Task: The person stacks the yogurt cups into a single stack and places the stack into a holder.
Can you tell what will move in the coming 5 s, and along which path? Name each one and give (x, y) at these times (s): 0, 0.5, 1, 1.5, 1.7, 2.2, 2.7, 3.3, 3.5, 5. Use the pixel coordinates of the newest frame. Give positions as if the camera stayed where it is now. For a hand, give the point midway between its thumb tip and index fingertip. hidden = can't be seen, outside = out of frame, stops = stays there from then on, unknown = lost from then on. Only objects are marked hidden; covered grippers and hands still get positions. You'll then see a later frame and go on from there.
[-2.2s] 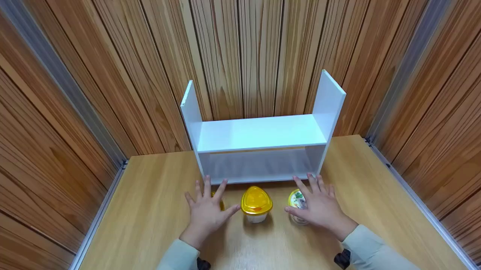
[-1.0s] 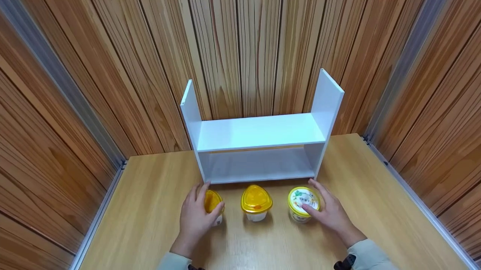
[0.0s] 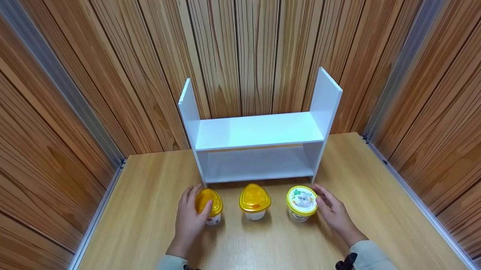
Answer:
strawberry yogurt cup with triangular yellow lid: (210, 206) (210, 206) (210, 206) (209, 206) (208, 206) (209, 206) (209, 206) (209, 206) (210, 205) (215, 195)

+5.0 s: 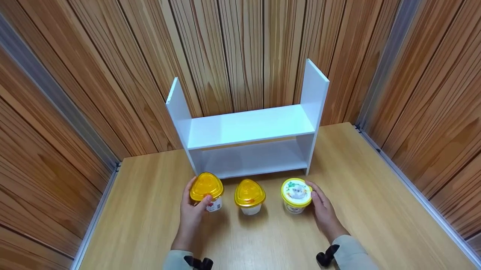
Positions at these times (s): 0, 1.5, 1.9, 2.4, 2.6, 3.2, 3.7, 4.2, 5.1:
strawberry yogurt cup with triangular yellow lid: (208, 191) (221, 181) (227, 179) (233, 179) (235, 179) (242, 179) (247, 178) (253, 178) (263, 178)
left hand: (206, 185) (220, 177) (227, 173) (232, 173) (235, 173) (242, 172) (246, 171) (253, 171) (263, 171)

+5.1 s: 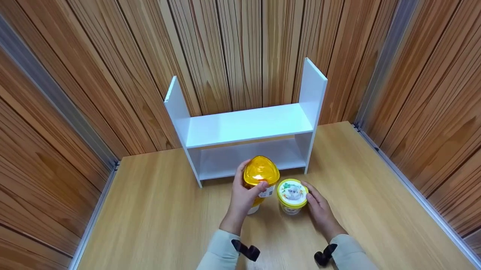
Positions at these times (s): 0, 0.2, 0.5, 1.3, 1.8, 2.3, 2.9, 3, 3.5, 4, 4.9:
strawberry yogurt cup with triangular yellow lid: (262, 176) (259, 175) (262, 175) (269, 176) (273, 177) (277, 178) (281, 179) (282, 180) (284, 182) (285, 182) (288, 181)
left hand: (261, 170) (260, 169) (263, 169) (269, 169) (273, 170) (277, 171) (282, 173) (282, 173) stops

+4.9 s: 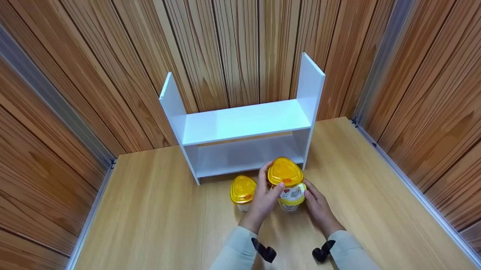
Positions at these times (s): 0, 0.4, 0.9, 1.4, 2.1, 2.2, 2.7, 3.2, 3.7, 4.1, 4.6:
left hand: (282, 172) (284, 172) (287, 171) (289, 172) (290, 172) (290, 172) (290, 172) (290, 171) (289, 171) (281, 169) (264, 168)

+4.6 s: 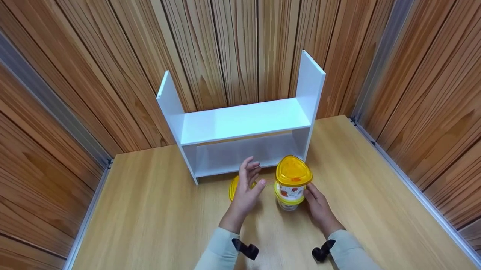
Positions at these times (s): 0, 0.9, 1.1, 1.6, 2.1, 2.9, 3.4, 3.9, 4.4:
left hand: (263, 168) (245, 178) (243, 180) (243, 184) (242, 188) (243, 189) (243, 190) (243, 188) (243, 184)

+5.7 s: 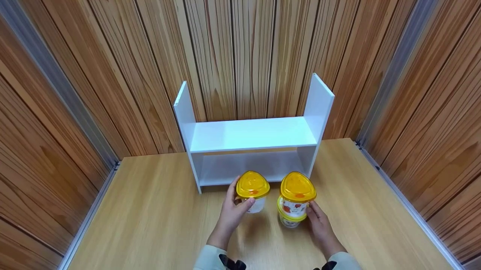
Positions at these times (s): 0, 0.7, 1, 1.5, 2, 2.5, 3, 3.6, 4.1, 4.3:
white yogurt cup with triangular yellow lid: (253, 191) (254, 188) (255, 186) (256, 183) (257, 181) (259, 178) (261, 176) (263, 173) (266, 167) (268, 166)
left hand: (250, 186) (251, 183) (252, 181) (253, 178) (254, 175) (256, 173) (258, 171) (260, 168) (263, 163) (265, 161)

